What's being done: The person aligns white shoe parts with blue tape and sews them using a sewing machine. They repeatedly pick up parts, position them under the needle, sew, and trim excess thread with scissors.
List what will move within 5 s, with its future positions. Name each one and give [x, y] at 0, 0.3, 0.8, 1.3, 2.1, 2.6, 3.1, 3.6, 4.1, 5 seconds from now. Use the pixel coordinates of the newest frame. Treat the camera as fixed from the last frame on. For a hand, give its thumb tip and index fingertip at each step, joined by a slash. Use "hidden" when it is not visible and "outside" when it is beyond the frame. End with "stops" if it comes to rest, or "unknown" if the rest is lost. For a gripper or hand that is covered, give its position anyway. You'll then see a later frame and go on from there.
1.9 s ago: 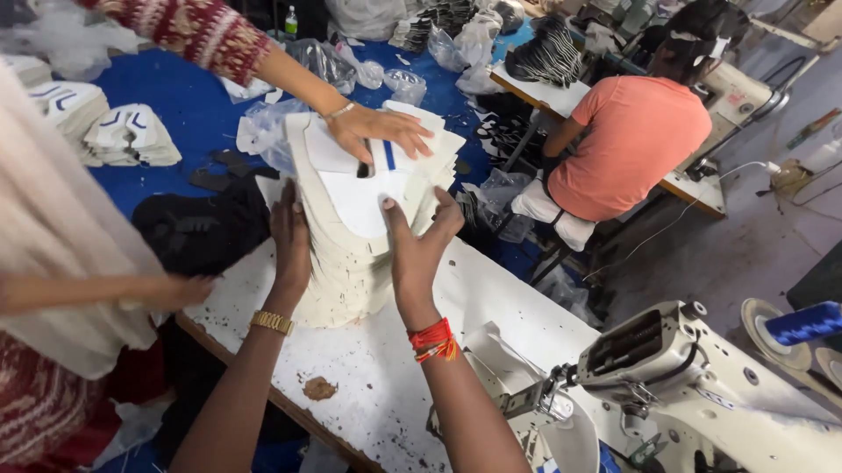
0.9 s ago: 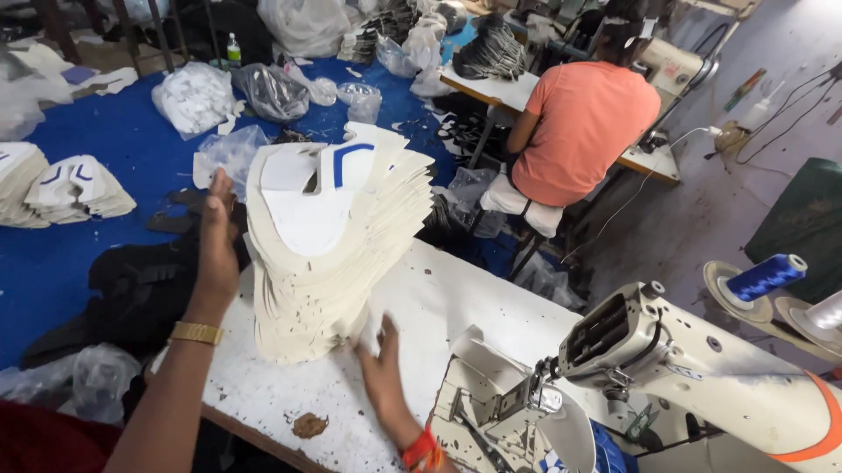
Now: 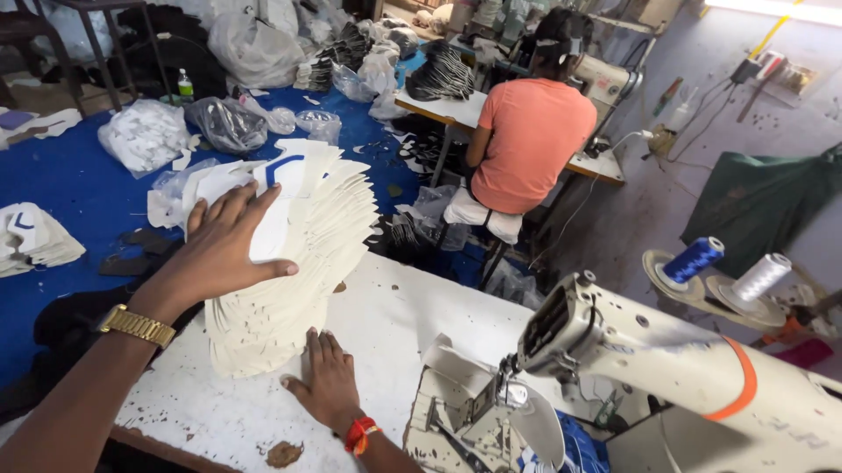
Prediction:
tall stack of white shoe uppers: [289, 263] [277, 256] [229, 319] stops
white shoe upper with blue stripe: [270, 204] [248, 196] [246, 174] outside outside outside outside outside stops
angled blue trim strip: hidden hidden hidden hidden hidden hidden outside outside [361, 449] [432, 464]
left hand: [297, 275]/[274, 193] [287, 279]/[263, 181] [190, 135]/[187, 111] outside outside outside outside outside outside outside
right hand: [283, 383]/[318, 335] outside/[326, 408] outside outside outside outside outside outside [371, 455]/[365, 444] [443, 471]/[443, 464]

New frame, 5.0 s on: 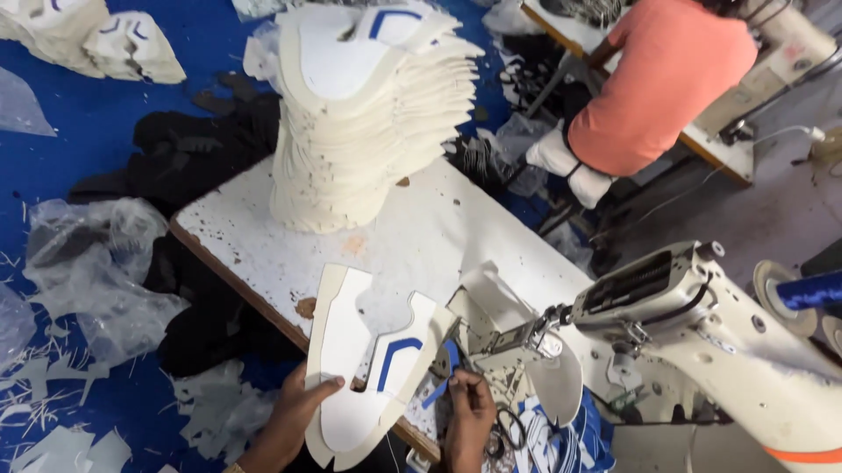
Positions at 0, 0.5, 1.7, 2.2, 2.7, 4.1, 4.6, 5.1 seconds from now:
white shoe upper with blue stripe: [366, 368] [372, 358] [363, 352] [363, 351] [364, 350] [359, 358] stops
angled blue trim strip: [447, 371] [452, 372] [399, 335] [355, 330] [357, 331] [349, 331] [353, 333] [348, 327]
right hand: [455, 380]/[457, 374] [458, 379]/[459, 372] [408, 347]/[408, 332] [359, 340]/[357, 325] [361, 341]/[359, 326] outside outside outside

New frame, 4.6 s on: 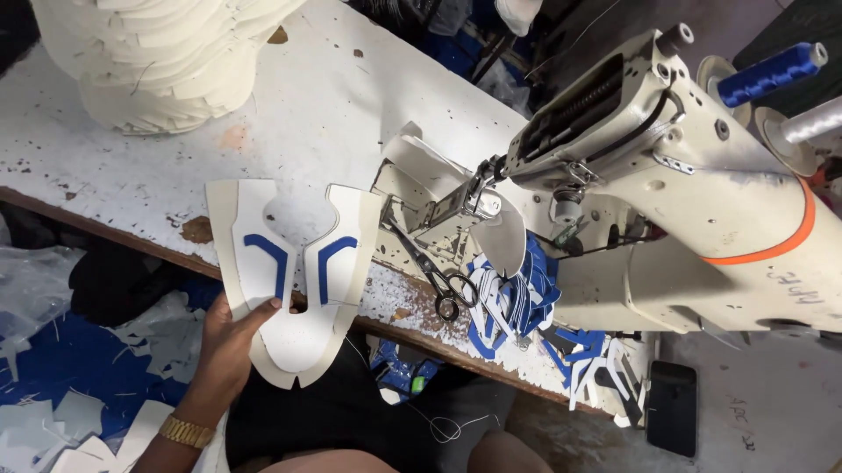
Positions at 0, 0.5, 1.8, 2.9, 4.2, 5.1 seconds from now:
right hand: [581, 413]/[577, 391] [540, 449]/[535, 418] [282, 264]/[295, 209] [281, 264]/[278, 220] [277, 267]/[278, 223] [282, 259]/[288, 224]

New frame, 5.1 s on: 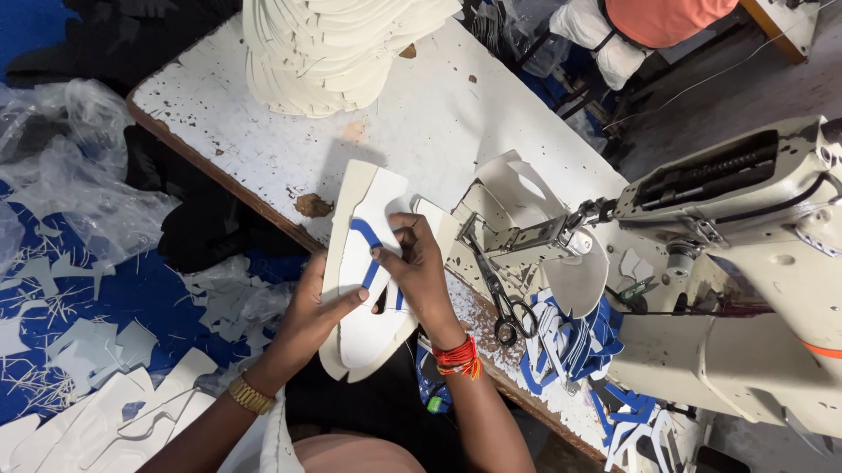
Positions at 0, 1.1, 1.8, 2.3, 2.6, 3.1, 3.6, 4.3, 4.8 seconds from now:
white shoe upper with blue stripe: [378, 276] [388, 289] [430, 323] [472, 267] [475, 259] [479, 247] [479, 263] [500, 269] [516, 278]
angled blue trim strip: [374, 247] [412, 264] [473, 328] [517, 270] [520, 262] [523, 253] [526, 255] [541, 238] [548, 229]
left hand: [368, 292]/[357, 261] [382, 307]/[401, 290] [429, 341]/[451, 337] [488, 261]/[502, 266] [495, 249]/[506, 256] [493, 236]/[502, 246] [489, 251]/[505, 252] [503, 252]/[521, 247] [521, 261]/[532, 249]
right hand: [375, 251]/[388, 221] [419, 258]/[413, 231] [498, 326]/[504, 304] [541, 278]/[547, 259] [541, 271]/[547, 251] [536, 273]/[553, 248] [526, 273]/[551, 248] [516, 281]/[546, 244] [528, 290]/[552, 246]

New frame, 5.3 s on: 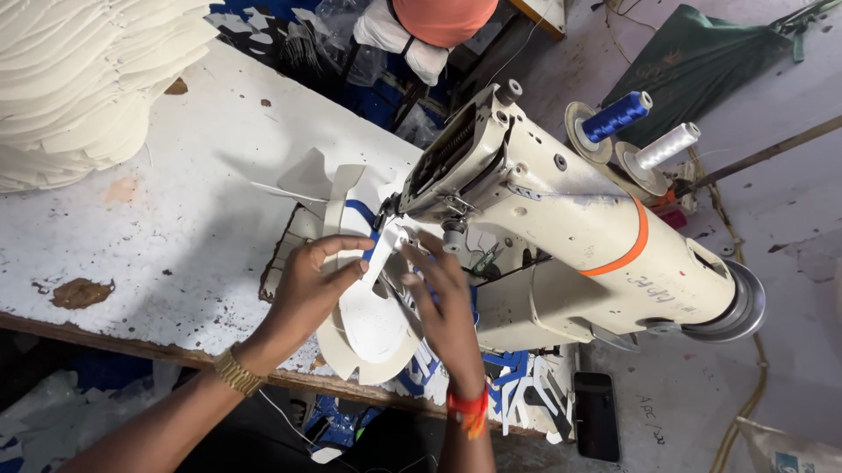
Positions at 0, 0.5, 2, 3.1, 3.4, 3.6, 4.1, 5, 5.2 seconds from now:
white shoe upper with blue stripe: [375, 276] [388, 270] [395, 268] [395, 241] [397, 241] [385, 235] stops
angled blue trim strip: [371, 226] [377, 222] [379, 220] [383, 188] [384, 189] [376, 198] stops
black metal scissors: hidden hidden hidden [364, 325] [364, 325] [372, 321] [347, 328] [318, 300] [314, 291]
white shoe upper with blue trim: [303, 187] [303, 187] [303, 187] [303, 187] [303, 187] [323, 184] [335, 144] [258, 185] [254, 182]
left hand: [366, 268]/[374, 249] [375, 263]/[381, 242] [373, 264]/[382, 244] [373, 229]/[371, 224] [375, 232]/[377, 219] [334, 220]/[327, 207] [367, 167]/[354, 147] [309, 230]/[297, 214] [308, 234]/[295, 212]
right hand: [407, 278]/[405, 247] [426, 326]/[416, 306] [403, 307]/[419, 279] [418, 263]/[424, 241] [450, 291]/[461, 267] [401, 351]/[403, 325] [354, 366]/[357, 321] [325, 337]/[331, 284] [309, 327]/[327, 275]

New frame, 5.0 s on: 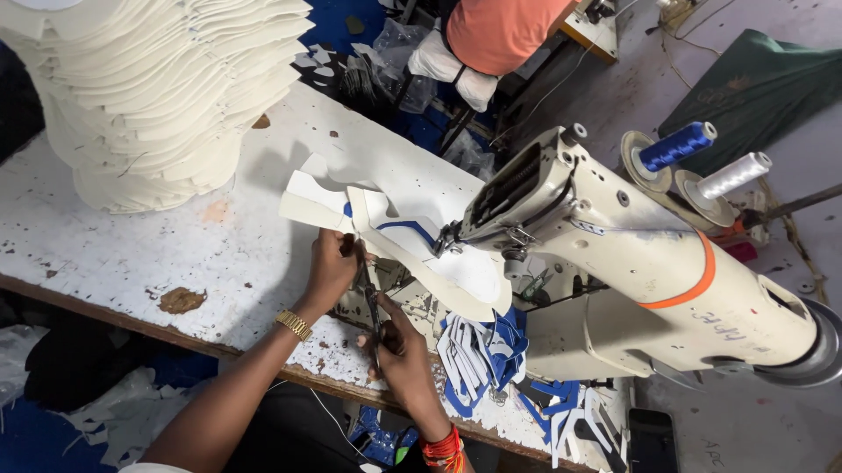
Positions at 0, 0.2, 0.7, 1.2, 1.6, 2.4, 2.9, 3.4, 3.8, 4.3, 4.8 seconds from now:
white shoe upper with blue stripe: [432, 252] [432, 252] [432, 252] [414, 251] [392, 290] [416, 285] [426, 271] [425, 259] [422, 257] [422, 265] [423, 267]
angled blue trim strip: [414, 227] [414, 227] [414, 227] [395, 237] [391, 264] [414, 282] [427, 274] [432, 262] stops
black metal scissors: [374, 309] [372, 300] [382, 336] [437, 314] stops
white shoe upper with blue trim: [320, 200] [316, 197] [303, 144] [328, 158] stops
left hand: [361, 242]/[350, 227] [359, 246]/[349, 225] [337, 81]/[290, 32] [425, 234]/[428, 227] [420, 246]/[423, 237] [410, 269]/[414, 235] [417, 264]/[416, 231] [418, 245]/[418, 220] [422, 238]/[426, 213] [409, 253]/[399, 211] [412, 256]/[406, 231]
right hand: [373, 345]/[381, 295] [360, 334]/[377, 286] [377, 376]/[384, 330] [438, 319]/[456, 276] [448, 284]/[458, 249] [463, 307]/[448, 256] [437, 293]/[442, 255] [436, 285]/[444, 244] [455, 279]/[451, 240] [452, 297]/[448, 248] [448, 292]/[443, 249]

